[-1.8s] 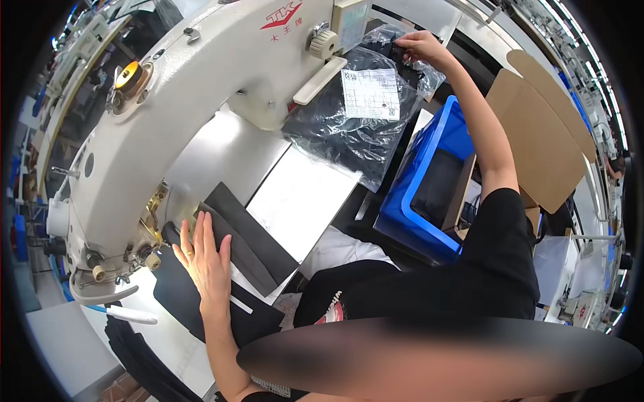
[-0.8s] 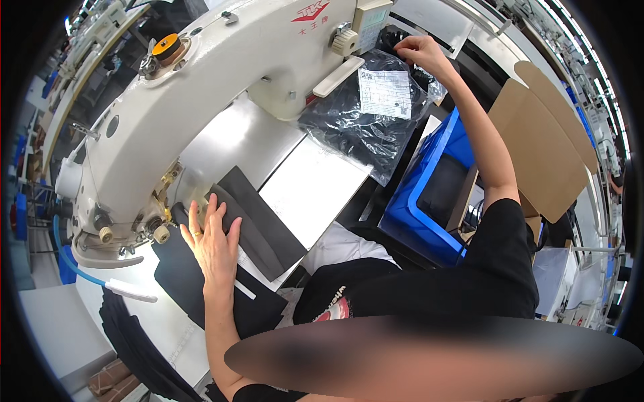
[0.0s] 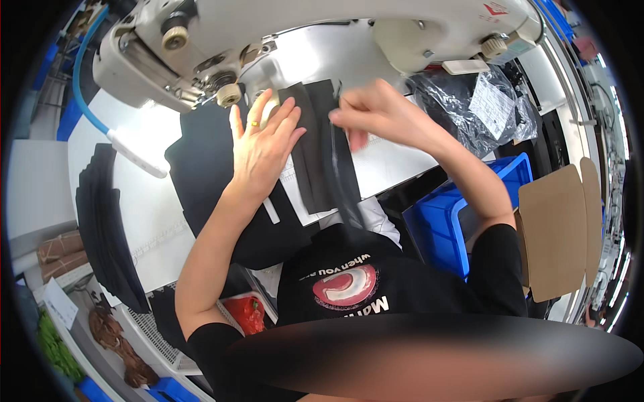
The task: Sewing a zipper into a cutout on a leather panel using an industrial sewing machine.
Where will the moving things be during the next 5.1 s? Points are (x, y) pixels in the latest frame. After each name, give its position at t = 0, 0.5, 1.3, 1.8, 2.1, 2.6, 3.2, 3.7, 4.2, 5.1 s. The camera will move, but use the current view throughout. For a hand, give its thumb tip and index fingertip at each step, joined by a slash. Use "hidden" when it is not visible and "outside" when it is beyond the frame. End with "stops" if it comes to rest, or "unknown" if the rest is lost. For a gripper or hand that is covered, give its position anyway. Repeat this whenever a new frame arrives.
black zipper: (342, 166) (320, 150) (308, 155) (308, 159) (306, 160) (305, 158) (310, 149) (320, 145) (315, 152) (319, 152)
dark gray rectangular fabric piece: (322, 147) (322, 147) (322, 147) (322, 147) (322, 147) (322, 147) (328, 145) (336, 140) (332, 147) (337, 149)
left hand: (301, 131)/(296, 112) (308, 137)/(304, 116) (294, 144)/(304, 129) (291, 143)/(299, 133) (290, 145)/(302, 135) (295, 130)/(292, 115) (284, 122)/(291, 110) (290, 123)/(291, 107) (305, 155)/(294, 110) (279, 245)/(282, 227)
right hand: (331, 115)/(354, 132) (322, 100)/(314, 96) (326, 112)/(314, 99) (333, 114)/(305, 103) (332, 114)/(303, 101) (325, 116)/(307, 101) (339, 218)/(327, 208) (356, 203)/(355, 201) (338, 214)/(329, 208) (316, 134)/(309, 110)

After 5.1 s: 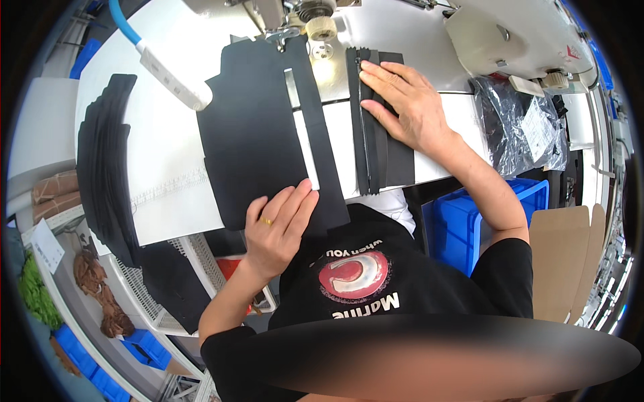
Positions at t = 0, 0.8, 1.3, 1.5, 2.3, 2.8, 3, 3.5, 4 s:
black zipper: (366, 123) (367, 119) (317, 124) (322, 127) stops
dark gray rectangular fabric piece: (386, 125) (387, 122) (361, 144) (356, 136) stops
left hand: (302, 212)/(313, 194) (309, 209)/(316, 196) (291, 235)/(315, 205) (306, 232)/(325, 206) (314, 234)/(329, 205) (321, 242)/(329, 207) (321, 241)/(329, 208) (300, 185)/(304, 162) (297, 105)/(294, 84)
right hand: (368, 103)/(366, 77) (372, 98)/(367, 71) (336, 114)/(324, 90) (329, 108)/(317, 87) (336, 110)/(323, 89) (329, 109)/(321, 86) (335, 110)/(323, 88) (335, 110)/(323, 89) (329, 113)/(321, 91)

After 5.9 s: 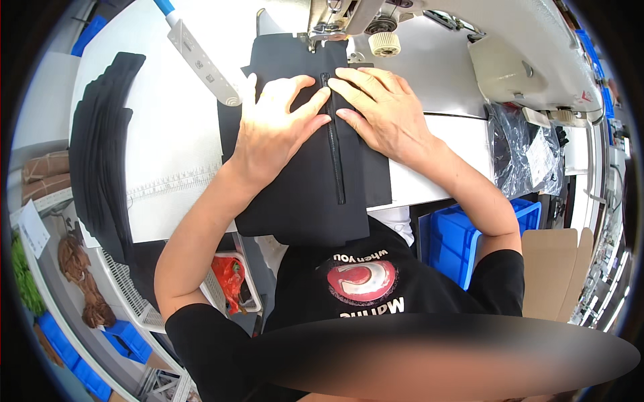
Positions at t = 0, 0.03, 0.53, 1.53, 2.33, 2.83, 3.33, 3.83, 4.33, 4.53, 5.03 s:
black zipper: (333, 139) (333, 138) (333, 139) (335, 117) (335, 119) (337, 118) (335, 116) (341, 115) (340, 116) (339, 114) (334, 107)
black leather panel with slot: (297, 143) (297, 142) (296, 143) (298, 128) (299, 130) (300, 130) (299, 127) (304, 127) (304, 127) (304, 125) (298, 120)
dark gray rectangular fabric piece: (372, 151) (372, 150) (372, 151) (373, 116) (373, 118) (375, 116) (376, 117) (381, 118) (381, 119) (382, 118) (376, 112)
left hand: (320, 119)/(325, 90) (322, 120)/(324, 90) (325, 124)/(322, 88) (329, 105)/(321, 72) (326, 108)/(323, 69) (328, 103)/(323, 70) (329, 103)/(323, 70) (331, 102)/(328, 71) (331, 110)/(327, 78) (332, 113)/(328, 75) (326, 104)/(321, 67)

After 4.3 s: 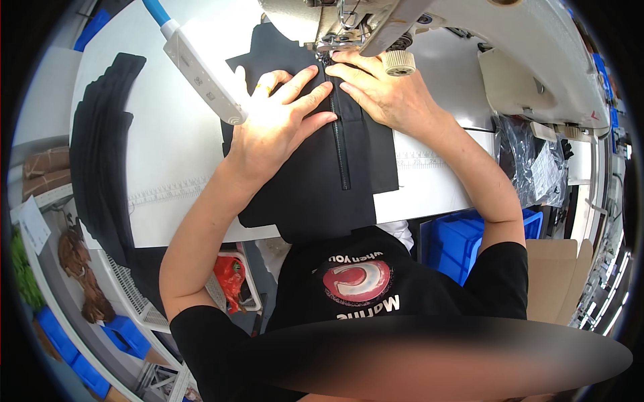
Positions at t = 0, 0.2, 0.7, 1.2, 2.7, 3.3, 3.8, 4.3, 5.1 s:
black zipper: (337, 124) (337, 121) (331, 114) (330, 113) (342, 133) (337, 128) (330, 107) stops
black leather panel with slot: (301, 135) (301, 132) (296, 127) (293, 126) (319, 118) (330, 113) (289, 121) stops
dark gray rectangular fabric piece: (378, 128) (379, 126) (373, 120) (371, 117) (361, 120) (363, 118) (370, 113) stops
left hand: (329, 117)/(325, 86) (330, 121)/(326, 82) (324, 111)/(319, 74) (320, 113)/(308, 77) (314, 118)/(323, 102) (310, 125)/(324, 105) (316, 197)/(328, 176) (323, 203)/(335, 180) (333, 212)/(337, 183)
right hand: (344, 89)/(336, 71) (344, 85)/(336, 68) (344, 76)/(335, 66) (361, 70)/(337, 55) (375, 153)/(365, 142) (353, 182)/(341, 170) (342, 216)/(346, 200) (341, 218)/(341, 201) (373, 194)/(361, 177)

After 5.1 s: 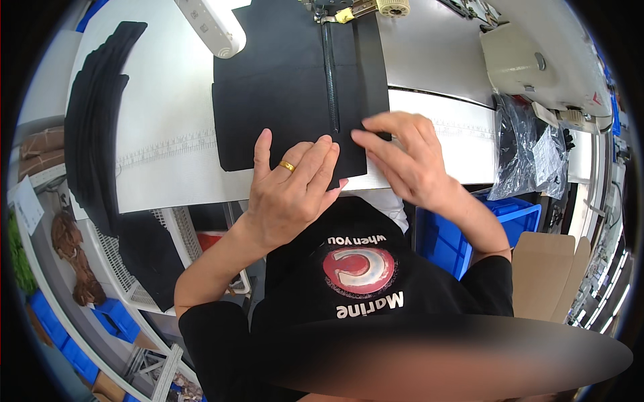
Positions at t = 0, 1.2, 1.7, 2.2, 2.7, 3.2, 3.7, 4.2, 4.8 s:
black zipper: (330, 75) (331, 76) (330, 65) (326, 43) (324, 32) stops
black leather panel with slot: (289, 84) (291, 86) (290, 76) (286, 59) (281, 41) (278, 24) (279, 16) stops
dark gray rectangular fabric piece: (371, 76) (370, 71) (370, 59) (367, 44) (365, 32) hidden hidden hidden hidden
left hand: (329, 183)/(334, 149) (316, 104)/(325, 77) (314, 94)/(318, 67) (312, 72)/(318, 43) (310, 65)/(315, 43) (321, 91)/(321, 58) (316, 67)/(317, 38) (315, 64)/(318, 37) (315, 59)/(318, 35)
right hand: (373, 163)/(361, 141) (364, 150)/(339, 133) (360, 138)/(336, 119) (354, 117)/(331, 96) (348, 96)/(330, 74) (346, 71)/(329, 50) (373, 23)/(367, 37) (341, 60)/(359, 54) (347, 49)/(355, 40)

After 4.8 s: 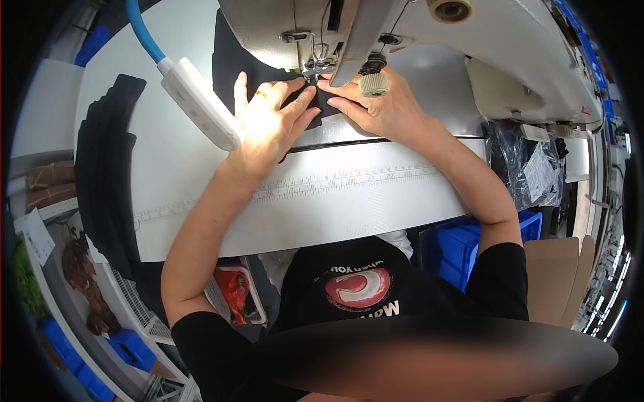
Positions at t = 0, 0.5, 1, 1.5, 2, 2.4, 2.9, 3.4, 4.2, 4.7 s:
black zipper: (312, 80) hidden hidden hidden hidden hidden (370, 96) (368, 90) (365, 82) (363, 84)
black leather panel with slot: (267, 70) (259, 71) (259, 69) (258, 68) (262, 68) (319, 76) (372, 88) (360, 82) (358, 76) (358, 71)
dark gray rectangular fabric piece: hidden hidden hidden hidden hidden (369, 78) (364, 128) (368, 121) stops
left hand: (310, 111)/(311, 88) (308, 108)/(308, 87) (308, 108)/(309, 89) (307, 105)/(310, 85) (324, 114)/(312, 89) (285, 116)/(293, 98) (288, 115)/(304, 91) (294, 113)/(303, 92) (293, 115)/(304, 87) (288, 104)/(299, 88)

